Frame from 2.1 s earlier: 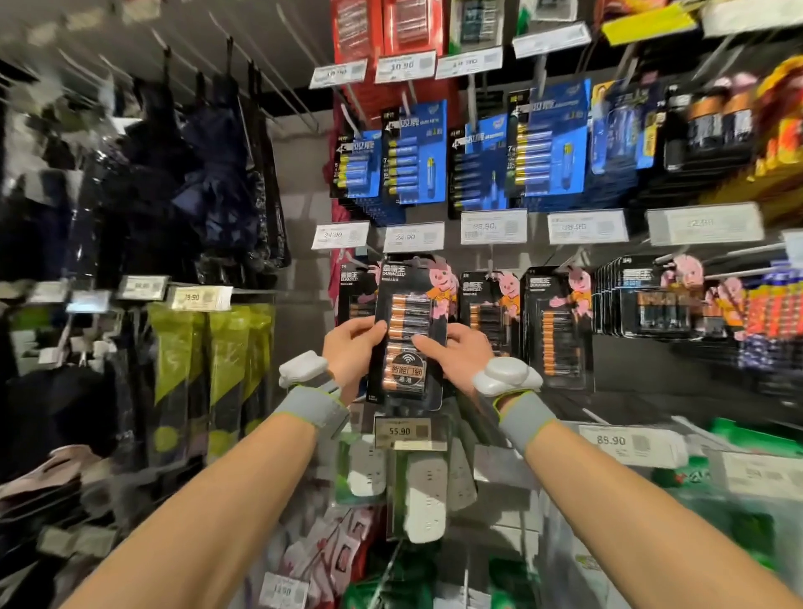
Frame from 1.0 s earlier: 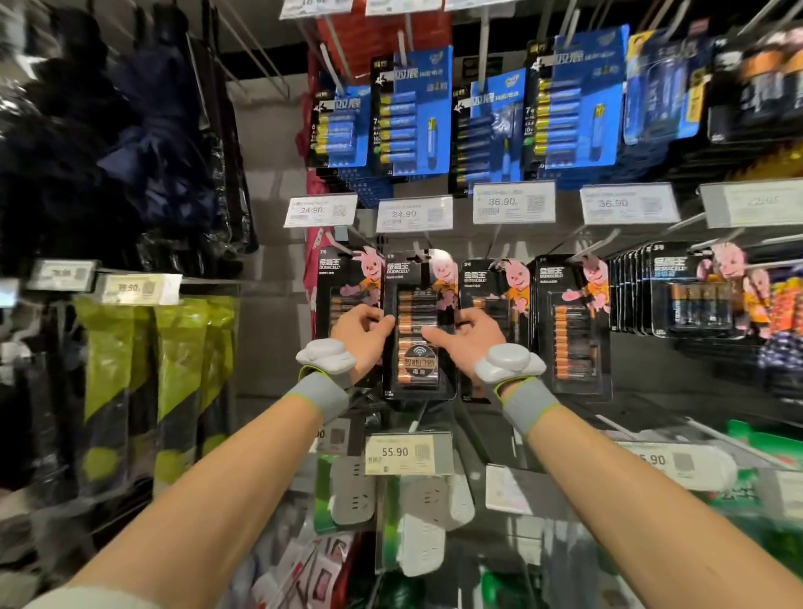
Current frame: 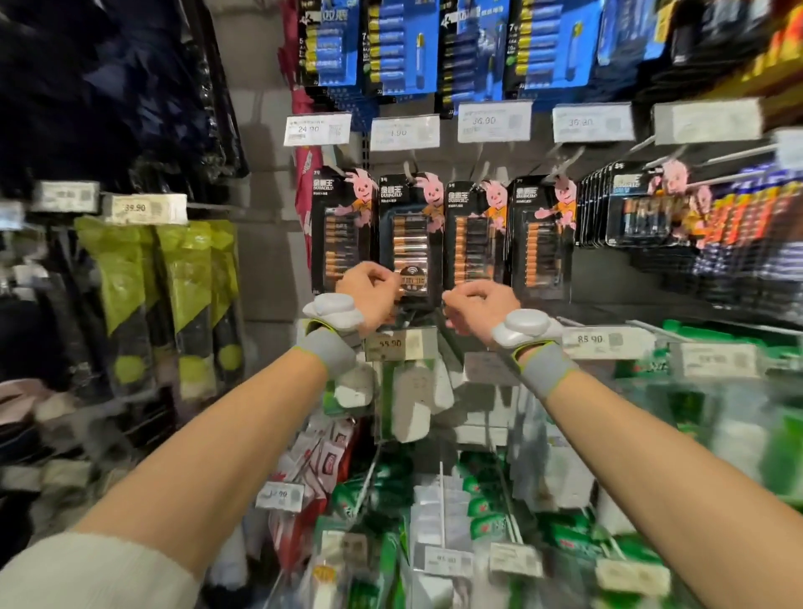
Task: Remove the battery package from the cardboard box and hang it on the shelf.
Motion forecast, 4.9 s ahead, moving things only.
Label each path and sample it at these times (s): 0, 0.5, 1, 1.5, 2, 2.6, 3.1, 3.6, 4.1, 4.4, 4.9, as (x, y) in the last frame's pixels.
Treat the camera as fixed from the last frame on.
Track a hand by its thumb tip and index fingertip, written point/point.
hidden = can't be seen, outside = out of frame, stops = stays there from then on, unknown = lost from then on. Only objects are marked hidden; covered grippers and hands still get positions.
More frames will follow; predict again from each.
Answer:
left hand: (395, 273)/(396, 280) (477, 573)/(487, 591) outside outside outside outside outside outside outside outside outside
right hand: (441, 295)/(449, 296) outside outside outside outside outside outside outside outside outside outside

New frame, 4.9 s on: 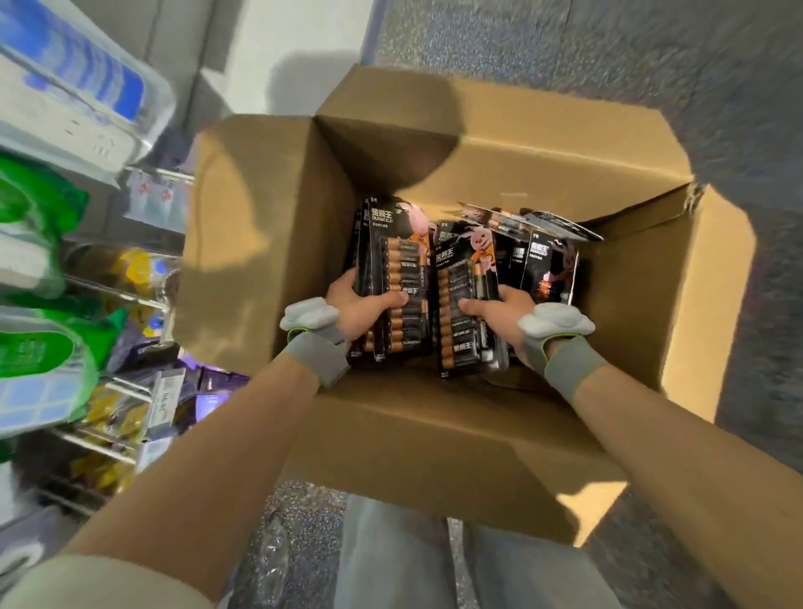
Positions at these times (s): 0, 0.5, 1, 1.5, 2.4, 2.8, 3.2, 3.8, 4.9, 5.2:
tall black Duracell battery pack: (467, 300) (417, 235) outside hidden hidden hidden hidden hidden hidden hidden
tall black Duracell battery pack: (399, 279) (292, 286) outside hidden hidden hidden hidden hidden hidden hidden
left hand: (404, 291)/(377, 269) (301, 339)/(295, 287) outside unknown
right hand: (460, 300)/(476, 294) (404, 243)/(420, 229) outside unknown

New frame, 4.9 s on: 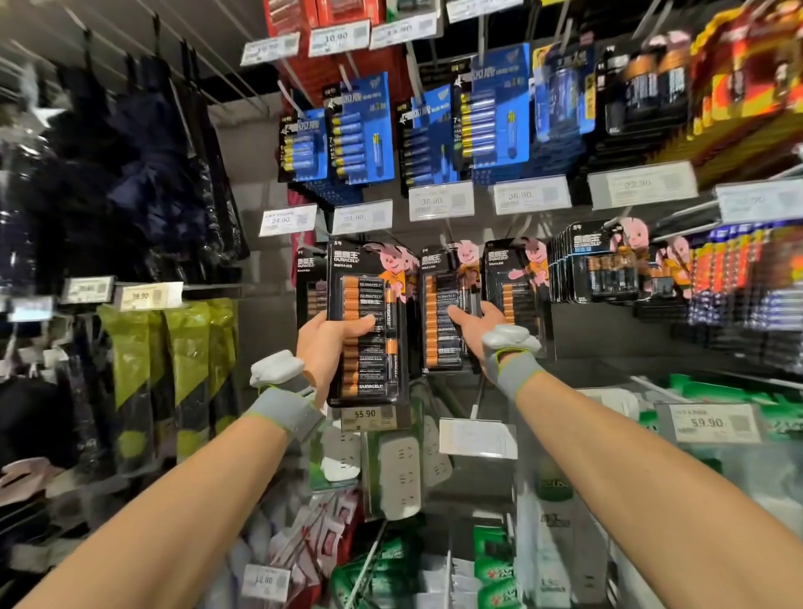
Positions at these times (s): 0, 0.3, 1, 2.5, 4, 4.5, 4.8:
tall black Duracell battery pack: (368, 324) (370, 327) (380, 329) (380, 332) (387, 317) (388, 320) (386, 326)
left hand: (373, 324)/(365, 312) (375, 331)/(370, 317) (387, 331)/(378, 323) (389, 319)/(384, 322) (389, 309)/(390, 310) (391, 316)/(391, 320) (393, 317)/(391, 320)
right hand: (450, 303)/(482, 301) (451, 308)/(481, 306) (451, 320)/(487, 312) (457, 306)/(465, 312) (450, 307)/(478, 308) (450, 307)/(477, 314) (457, 321)/(486, 318)

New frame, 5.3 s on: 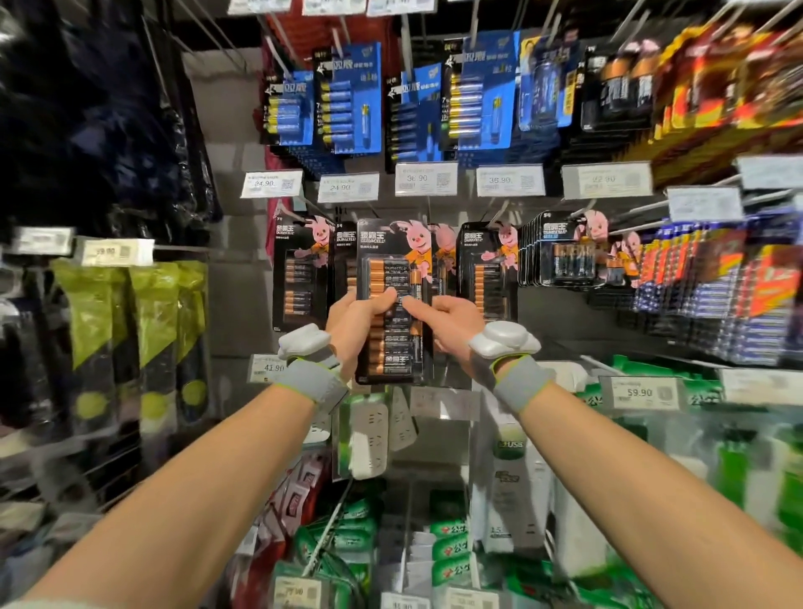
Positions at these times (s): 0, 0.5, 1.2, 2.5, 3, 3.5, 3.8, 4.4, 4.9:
tall black Duracell battery pack: (394, 301) (425, 290) (431, 280) (423, 285) (423, 288) (427, 288) (425, 289) (420, 285) hidden
left hand: (396, 294)/(394, 293) (411, 295)/(394, 299) (416, 289)/(405, 293) (399, 289)/(392, 297) (409, 296)/(400, 293) (415, 299)/(405, 296) (405, 316)/(401, 317) (361, 447)/(364, 451) outside
right hand: (404, 298)/(416, 321) (434, 286)/(439, 293) (430, 276)/(446, 280) (427, 278)/(452, 279) (431, 286)/(446, 290) (433, 293)/(449, 292) (441, 315)/(454, 311) (404, 438)/(402, 440) outside

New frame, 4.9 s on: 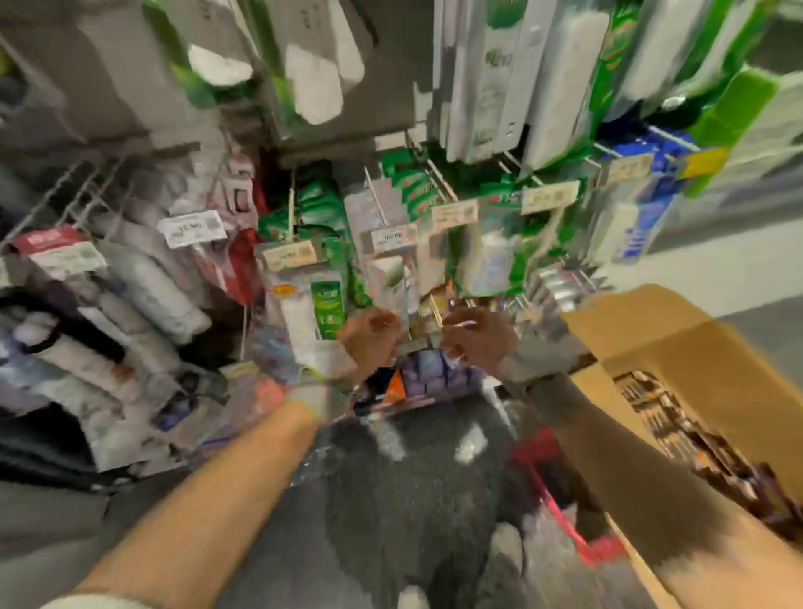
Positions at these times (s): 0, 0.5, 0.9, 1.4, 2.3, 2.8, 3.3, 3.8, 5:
tall black Duracell battery pack: hidden hidden (669, 455) (669, 455) (669, 455) (670, 455) (673, 456) (673, 458) (659, 434)
left hand: (384, 321)/(391, 332) (537, 436)/(536, 439) (649, 447)/(651, 448) (677, 410)/(678, 412) (637, 418)/(637, 408) (648, 417)/(647, 409) (653, 415)/(656, 411) (661, 423)/(650, 407) (666, 419)/(658, 419)
right hand: (445, 328)/(446, 324) (601, 486)/(600, 483) (716, 501)/(723, 496) (749, 506)/(748, 503) (671, 471)/(680, 487) (662, 462)/(676, 476) (663, 457)/(675, 476) (669, 460)/(680, 482) (661, 443)/(663, 455)

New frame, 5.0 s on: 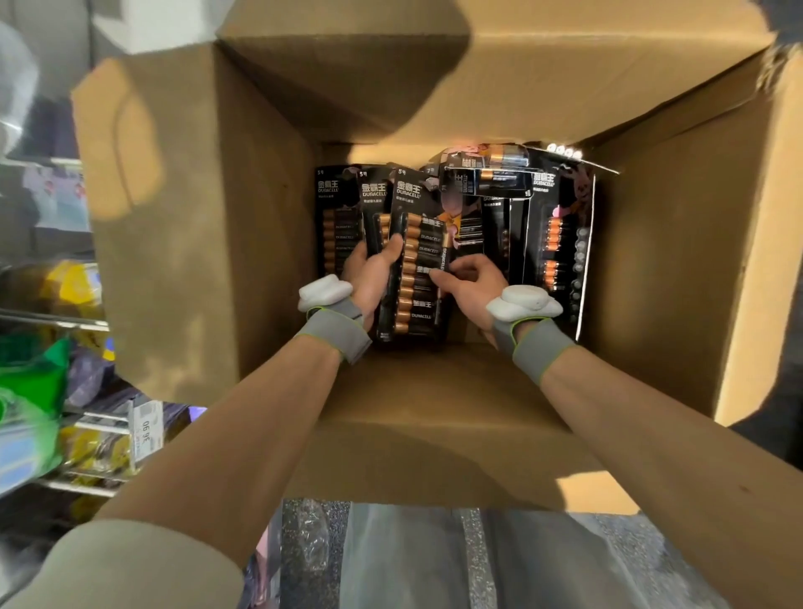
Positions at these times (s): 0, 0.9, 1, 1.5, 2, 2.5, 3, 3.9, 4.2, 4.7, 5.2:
tall black Duracell battery pack: (379, 239) (352, 239) (353, 239) (341, 233) (336, 236) (286, 243) (138, 561) hidden hidden hidden hidden
tall black Duracell battery pack: (419, 257) (394, 246) (395, 246) (391, 240) (387, 247) (380, 275) (323, 539) hidden hidden hidden hidden
small Duracell battery pack with blue label: (486, 177) (482, 179) (483, 176) (466, 178) (471, 207) (465, 170) (355, 410) hidden hidden hidden hidden
small Duracell battery pack with blue label: hidden hidden hidden hidden hidden (422, 228) (241, 510) hidden hidden hidden hidden
left hand: (402, 236)/(397, 237) (401, 249)/(376, 230) (402, 250)/(377, 230) (399, 239)/(374, 220) (396, 243)/(372, 229) (375, 253)/(341, 242) (260, 538)/(264, 477) unknown
right hand: (432, 271)/(449, 266) (514, 142)/(500, 161) (514, 144)/(505, 161) (502, 151)/(488, 166) (485, 203)/(488, 204) (482, 151)/(471, 183) (389, 432)/(403, 362) unknown

